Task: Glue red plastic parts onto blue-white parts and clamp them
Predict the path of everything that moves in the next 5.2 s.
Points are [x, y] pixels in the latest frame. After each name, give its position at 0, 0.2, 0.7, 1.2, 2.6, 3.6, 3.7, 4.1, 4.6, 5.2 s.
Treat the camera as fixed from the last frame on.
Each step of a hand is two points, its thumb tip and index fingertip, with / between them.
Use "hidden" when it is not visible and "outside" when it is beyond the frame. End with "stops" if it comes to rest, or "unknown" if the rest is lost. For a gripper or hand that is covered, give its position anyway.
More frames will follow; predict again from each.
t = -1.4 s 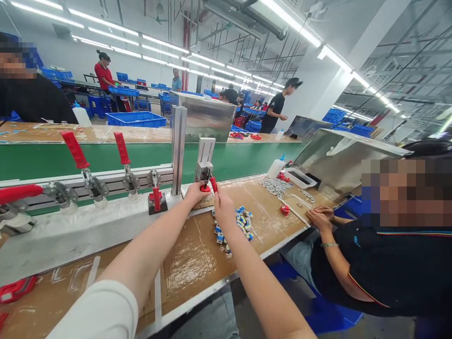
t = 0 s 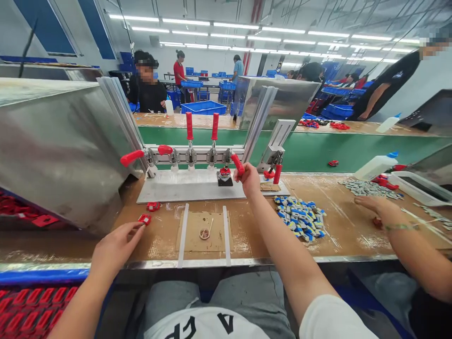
red plastic car shell: [225, 173] [226, 172] hidden hidden hidden hidden [255, 159] stops
red plastic car shell: [144, 219] [144, 219] [144, 223] [202, 199] [208, 207] [204, 200] [204, 198] [215, 188] [216, 196] [215, 191]
thin wooden glue stick: hidden hidden hidden [204, 231] [217, 202] [207, 229] hidden hidden hidden hidden
small blue-white part: hidden hidden hidden hidden hidden hidden hidden [279, 198] [226, 192] [221, 190]
left hand: [142, 228]/[143, 227] [146, 228]/[147, 228] [149, 224]/[142, 220] [206, 206]/[205, 198] [212, 213]/[212, 205] [212, 205]/[209, 196] [212, 204]/[208, 194] [219, 195]/[212, 185] [219, 204]/[219, 195] [219, 196]/[218, 186]
right hand: [245, 162]/[240, 172] [229, 170]/[228, 175] [231, 184]/[231, 181] [205, 228]/[215, 230] [221, 198]/[229, 205] [204, 229]/[215, 231] [215, 219]/[222, 221] [279, 199]/[283, 199] [222, 196]/[222, 189] [222, 193]/[218, 188]

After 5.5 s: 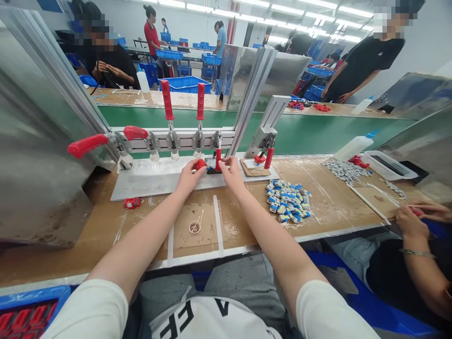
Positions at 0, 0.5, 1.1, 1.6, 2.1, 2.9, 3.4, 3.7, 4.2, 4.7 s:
red plastic car shell: [201, 165] [213, 162] stops
red plastic car shell: [133, 202] [133, 202] [133, 202] [133, 202] [157, 196] [196, 186] [199, 196] stops
thin wooden glue stick: hidden hidden hidden hidden hidden [198, 224] [208, 191] [206, 191] [208, 194] [209, 194]
red-handled toggle clamp: [218, 159] [229, 149] [228, 152] [223, 154] [219, 159] stops
left hand: [206, 168]/[203, 161] [217, 166]/[214, 160] [217, 162]/[215, 157] [217, 163]/[215, 156] [173, 191]/[170, 188] [204, 191]/[200, 184] [206, 203]/[200, 188] stops
right hand: [220, 162]/[225, 163] [226, 138]/[220, 141] [225, 151]/[224, 149] [220, 166]/[216, 165] [206, 190]/[209, 194] [196, 220]/[211, 218] [212, 184]/[222, 192] stops

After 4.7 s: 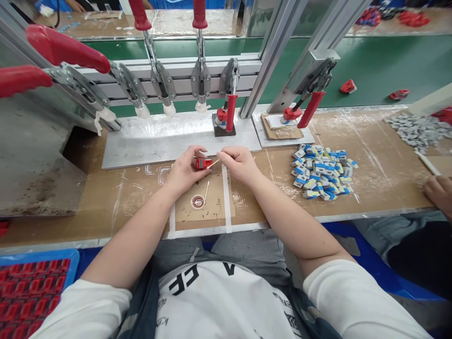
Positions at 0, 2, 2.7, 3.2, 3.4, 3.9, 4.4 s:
red plastic car shell: [203, 164] [294, 103] [290, 118] [288, 124] [290, 127] [289, 124] [314, 113]
small blue-white part: hidden hidden [297, 150] [289, 139] [287, 135] [293, 127] [298, 127]
red-handled toggle clamp with upright bracket: [311, 109] outside outside stops
left hand: [210, 171]/[205, 153] [294, 115]/[287, 102] [283, 106]/[282, 116] [280, 114]/[281, 120] [281, 117]/[285, 123] [280, 110]/[283, 119] [304, 108]/[299, 113]
right hand: [216, 154]/[233, 163] outside [290, 156]/[297, 153] [286, 147]/[292, 138] [284, 143]/[285, 134] [291, 135]/[288, 129] [304, 111]/[293, 128]

